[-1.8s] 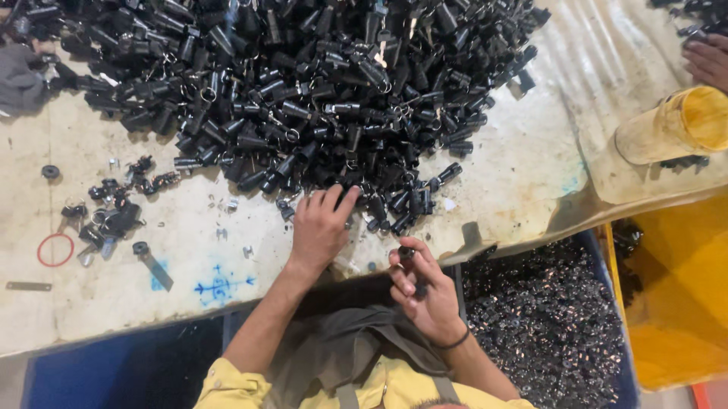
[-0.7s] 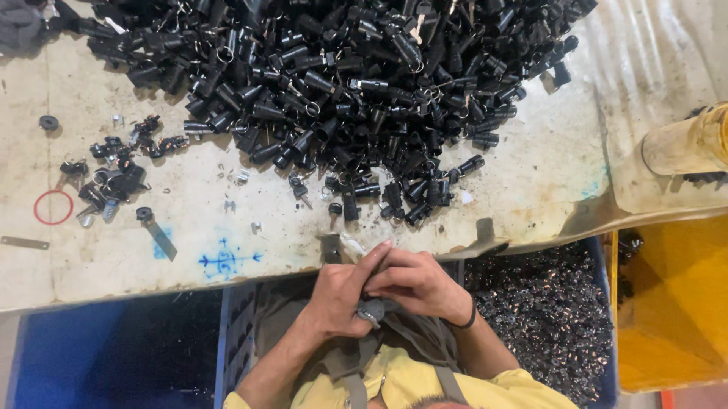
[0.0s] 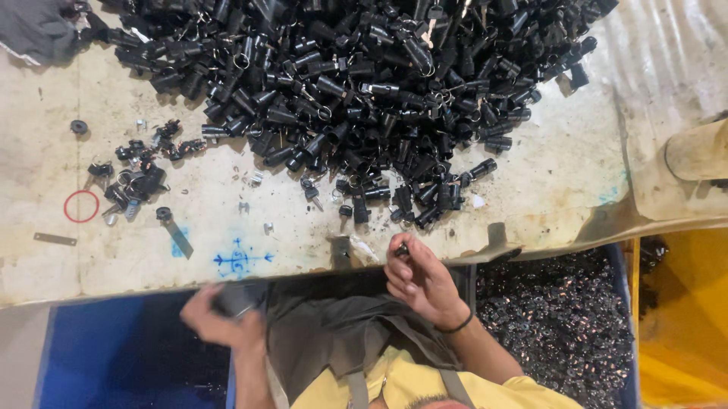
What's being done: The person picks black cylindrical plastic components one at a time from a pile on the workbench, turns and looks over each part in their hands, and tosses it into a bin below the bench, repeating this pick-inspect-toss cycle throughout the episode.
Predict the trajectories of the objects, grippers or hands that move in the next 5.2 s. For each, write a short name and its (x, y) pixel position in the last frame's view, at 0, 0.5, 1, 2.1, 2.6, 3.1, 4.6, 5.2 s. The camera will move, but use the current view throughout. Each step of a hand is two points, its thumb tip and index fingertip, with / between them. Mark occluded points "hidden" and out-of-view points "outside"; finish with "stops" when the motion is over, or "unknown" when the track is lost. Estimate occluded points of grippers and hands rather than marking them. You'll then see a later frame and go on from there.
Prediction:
black cylindrical lock housing: hidden (342, 187) (336, 219) hidden hidden hidden hidden hidden
black cylindrical lock housing: hidden hidden hidden hidden hidden hidden (359, 242) (382, 293)
small black round switch cap: (402, 250) (430, 247) (425, 252) hidden hidden hidden hidden hidden
small black round switch cap: hidden hidden hidden hidden hidden hidden (536, 280) (387, 289)
left hand: (249, 289)/(218, 277) (345, 214)/(357, 179) (348, 220)/(330, 207) (309, 300)/(290, 263) (191, 307)/(141, 311) unknown
right hand: (413, 244)/(396, 249) (444, 253)/(432, 234) (441, 250)/(433, 244) (395, 291)/(384, 274) (524, 308)/(584, 314) (526, 318)/(543, 321) (554, 272)/(538, 266) (401, 287)/(402, 282)

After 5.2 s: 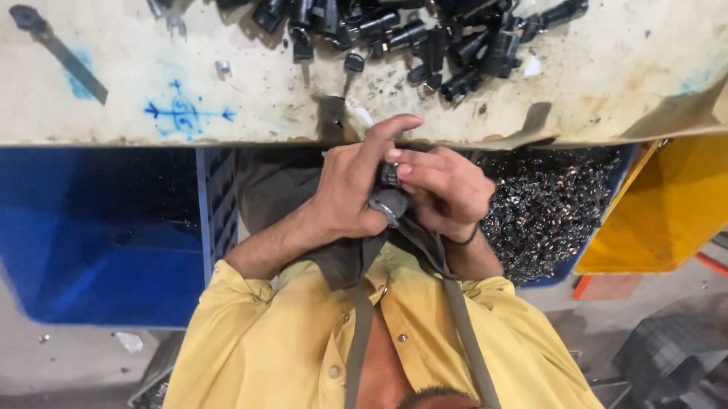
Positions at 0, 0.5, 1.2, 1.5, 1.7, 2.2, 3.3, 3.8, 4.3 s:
black cylindrical lock housing: hidden hidden hidden outside (163, 15) (368, 167) hidden hidden hidden
black cylindrical lock housing: hidden hidden hidden hidden hidden hidden (187, 73) (359, 153) (373, 160)
small black round switch cap: hidden hidden (417, 116) (440, 129) (420, 137) (394, 164) hidden hidden hidden
small black round switch cap: hidden hidden hidden hidden hidden hidden (393, 135) (365, 148) hidden
left hand: (388, 197)/(409, 119) (353, 200)/(378, 127) (195, 72)/(133, 25) outside (164, 7)/outside (375, 185)/(383, 120) (206, 53)/(163, 8) (374, 170)/(382, 108) (378, 178)/(405, 108)
right hand: (408, 174)/(412, 170) (379, 189)/(371, 176) (442, 121)/(413, 92) (456, 139)/(440, 112) (442, 139)/(426, 120) (399, 169)/(415, 158) (416, 134)/(393, 128) (381, 160)/(393, 142) (385, 164)/(388, 155)

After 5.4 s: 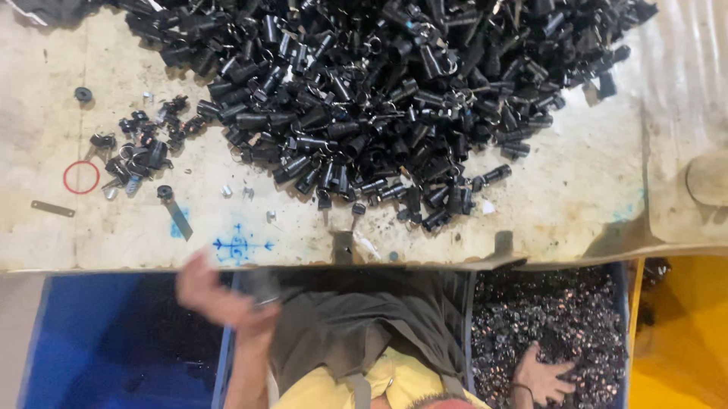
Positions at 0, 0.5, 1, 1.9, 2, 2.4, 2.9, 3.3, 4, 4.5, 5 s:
black cylindrical lock housing: hidden hidden hidden (383, 174) (392, 209) (357, 272) (388, 270) (392, 273) hidden hidden hidden
small black round switch cap: hidden hidden hidden (426, 297) (424, 293) (419, 280) (391, 265) hidden hidden hidden hidden
small black round switch cap: hidden hidden hidden hidden hidden hidden hidden hidden (427, 248) (409, 253) (410, 263)
left hand: (281, 274)/(223, 249) (403, 212)/(433, 185) (395, 181)/(409, 161) (390, 192)/(383, 160) (392, 218)/(382, 192) (375, 289)/(371, 263) (391, 286)/(401, 230) (392, 289)/(404, 222) (319, 307)/(314, 286) (270, 297)/(242, 281) (323, 245)/(304, 237)
right hand: (537, 327)/(599, 356) (544, 333)/(546, 336) (623, 337)/(610, 329) (442, 296)/(436, 284) (440, 293)/(434, 283) (431, 283)/(434, 272) (403, 265)/(403, 261) (408, 265)/(409, 263) (444, 249)/(433, 239) (424, 248)/(412, 237) (423, 263)/(424, 251)

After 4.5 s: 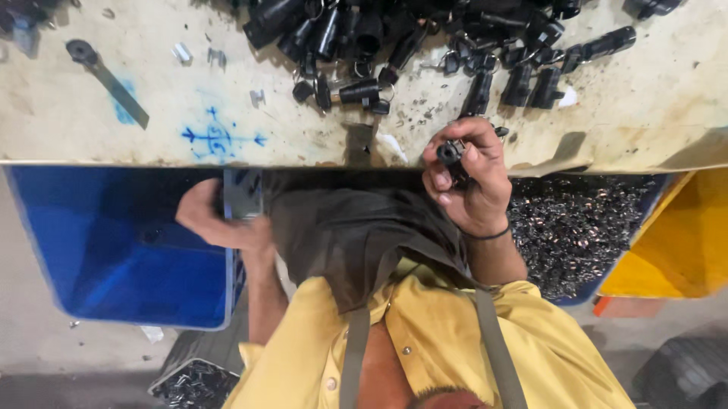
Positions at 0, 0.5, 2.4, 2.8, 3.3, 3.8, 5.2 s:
black cylindrical lock housing: hidden hidden hidden (289, 137) (394, 202) hidden hidden
small black round switch cap: hidden hidden (433, 176) (430, 166) (401, 199) hidden hidden
left hand: (267, 193)/(230, 171) (334, 141)/(307, 128) (313, 50)/outside (297, 139)/(306, 127) (407, 217)/(412, 152) (374, 229)/(397, 169) unknown
right hand: (473, 148)/(456, 130) (466, 167)/(469, 148) (444, 180)/(434, 162) (453, 161)/(440, 155) (399, 212)/(419, 195) (387, 223)/(379, 212) (447, 187)/(442, 179)

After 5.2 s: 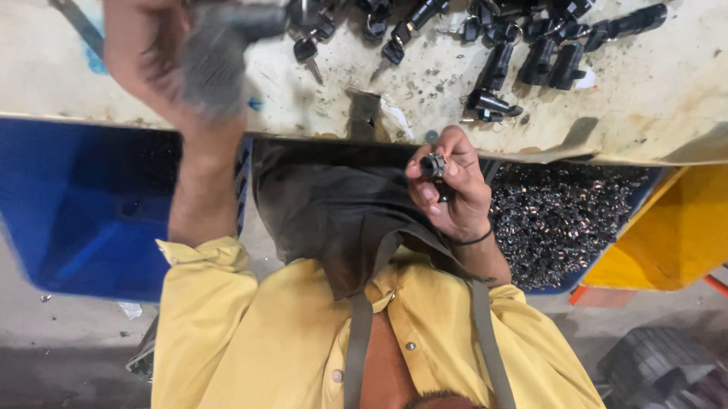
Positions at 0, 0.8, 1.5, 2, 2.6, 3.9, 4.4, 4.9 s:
black cylindrical lock housing: hidden hidden hidden hidden hidden hidden (368, 172) (369, 198)
small black round switch cap: hidden hidden (440, 141) (446, 157) (400, 190) hidden hidden hidden
small black round switch cap: hidden hidden hidden hidden hidden (439, 171) (422, 185) hidden
right hand: (454, 165)/(448, 156) (397, 194)/(404, 178) (462, 144)/(435, 128) (461, 162)/(451, 145) (416, 186)/(416, 181) (456, 169)/(436, 160) (424, 189)/(431, 191) (391, 208)/(390, 200)

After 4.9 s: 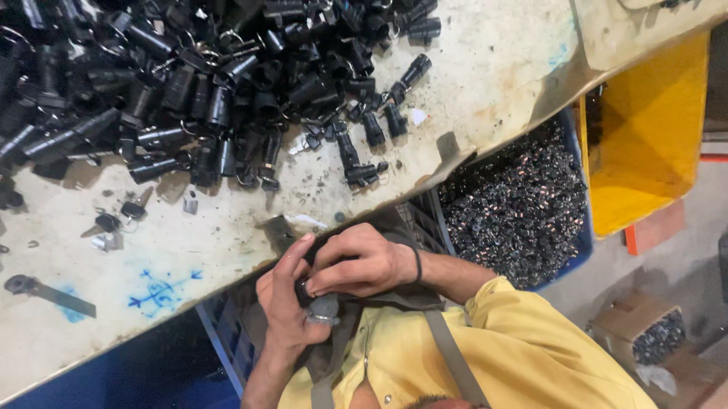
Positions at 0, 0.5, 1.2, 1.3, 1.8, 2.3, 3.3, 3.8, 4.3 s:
black cylindrical lock housing: (305, 291) (196, 351) hidden hidden hidden hidden hidden hidden hidden
black cylindrical lock housing: hidden hidden (215, 150) (207, 147) (297, 265) hidden hidden hidden hidden
small black round switch cap: hidden hidden (343, 239) (363, 229) (359, 233) hidden hidden hidden hidden
small black round switch cap: hidden hidden hidden hidden hidden hidden hidden (343, 174) (337, 243)
left hand: (325, 287)/(299, 233) (212, 323)/(178, 319) (232, 191)/(221, 140) (225, 175)/(212, 133) (324, 255)/(302, 236) (348, 290)/(329, 223) (318, 298)/(289, 233) (190, 328)/(159, 338) (190, 223)/(157, 180)
right hand: (322, 290)/(312, 286) (314, 257)/(297, 248) (364, 231)/(332, 221) (377, 218)/(347, 211) (374, 227)/(369, 218) (343, 284)/(336, 275) (308, 290)/(298, 286) (355, 180)/(343, 165) (359, 237)/(324, 226)

